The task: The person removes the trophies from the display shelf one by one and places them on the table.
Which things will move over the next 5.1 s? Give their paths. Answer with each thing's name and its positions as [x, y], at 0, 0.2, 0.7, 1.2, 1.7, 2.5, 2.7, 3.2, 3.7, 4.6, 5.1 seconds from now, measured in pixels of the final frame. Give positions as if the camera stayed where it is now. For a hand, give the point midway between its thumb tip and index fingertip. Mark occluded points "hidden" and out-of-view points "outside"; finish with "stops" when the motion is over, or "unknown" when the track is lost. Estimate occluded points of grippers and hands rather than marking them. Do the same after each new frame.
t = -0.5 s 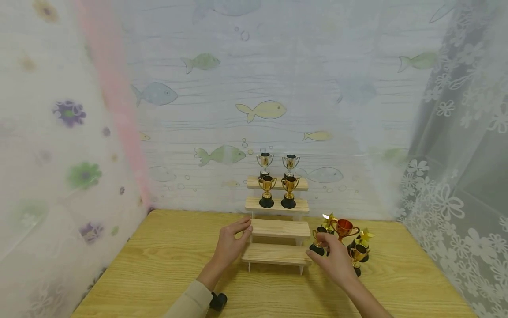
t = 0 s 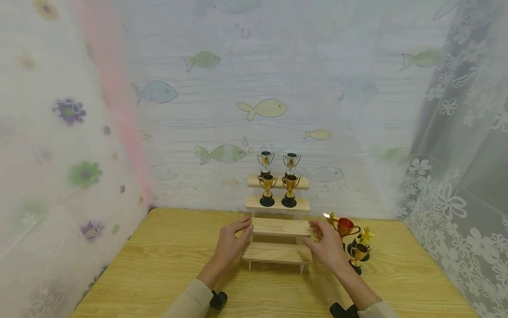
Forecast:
small gold cup trophy with black base: [290, 191] [290, 191] [290, 191] [290, 191] [290, 191] [290, 190] [290, 190] [290, 190] [291, 191] [298, 194] [302, 200]
right hand: [302, 230] [299, 225] [295, 210] [291, 203] [288, 198] [286, 197] [285, 196] [286, 196] [287, 197] [293, 201] [297, 207]

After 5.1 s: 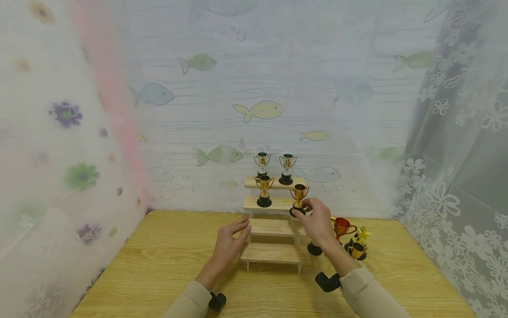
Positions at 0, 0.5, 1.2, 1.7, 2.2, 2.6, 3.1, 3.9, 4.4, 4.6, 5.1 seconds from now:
small gold cup trophy with black base: [298, 200] [301, 203] [305, 208] [307, 215] [311, 221] [314, 224] [320, 228] [321, 238] [322, 244] stops
right hand: [294, 207] [296, 209] [300, 216] [302, 223] [306, 229] [309, 232] [315, 235] [317, 247] [317, 251] [318, 255] [317, 258]

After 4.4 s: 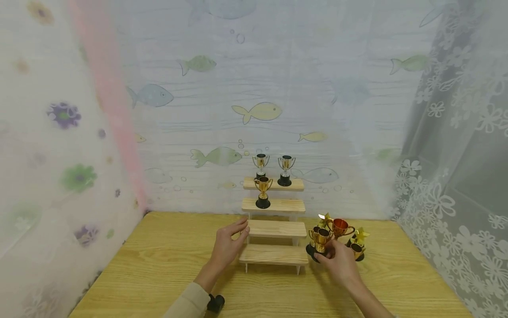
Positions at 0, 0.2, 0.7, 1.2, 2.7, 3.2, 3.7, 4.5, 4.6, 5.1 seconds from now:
right hand: [316, 252] [316, 255] [316, 258] [315, 260] [320, 259] [319, 257] [312, 248] [294, 230] [292, 229] [282, 220]

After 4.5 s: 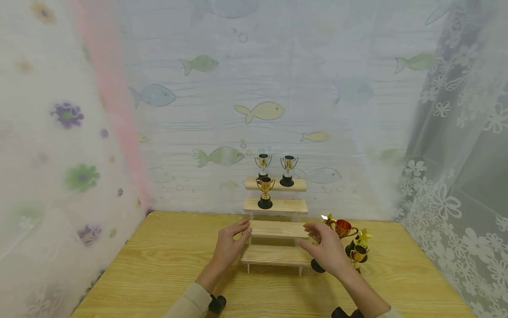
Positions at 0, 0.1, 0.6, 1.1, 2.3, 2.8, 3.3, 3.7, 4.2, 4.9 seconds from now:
right hand: [297, 231] [294, 229] [284, 221] [279, 211] [265, 198] [263, 198] [261, 200] [261, 200] [262, 199] [265, 203]

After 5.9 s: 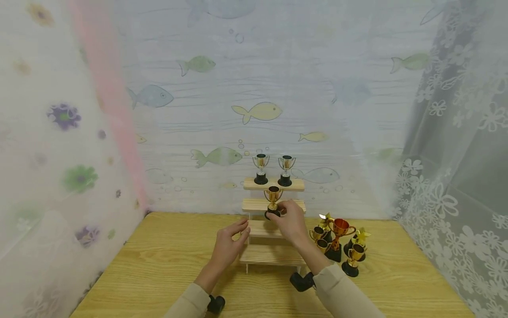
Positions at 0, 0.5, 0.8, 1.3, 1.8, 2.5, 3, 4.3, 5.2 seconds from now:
small gold cup trophy with black base: [273, 201] [274, 206] [275, 209] [279, 214] [283, 219] [292, 232] [297, 241] [319, 257] [331, 266]
right hand: [269, 210] [270, 214] [270, 217] [274, 223] [278, 228] [286, 242] [291, 251] [312, 264] [326, 275]

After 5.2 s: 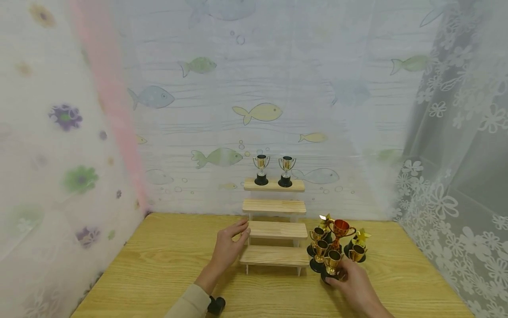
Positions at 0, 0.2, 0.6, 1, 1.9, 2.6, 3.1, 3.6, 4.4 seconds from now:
right hand: [327, 276] [327, 277] [328, 278] [328, 278] [335, 269] [336, 260] [333, 245] [318, 227] [300, 209]

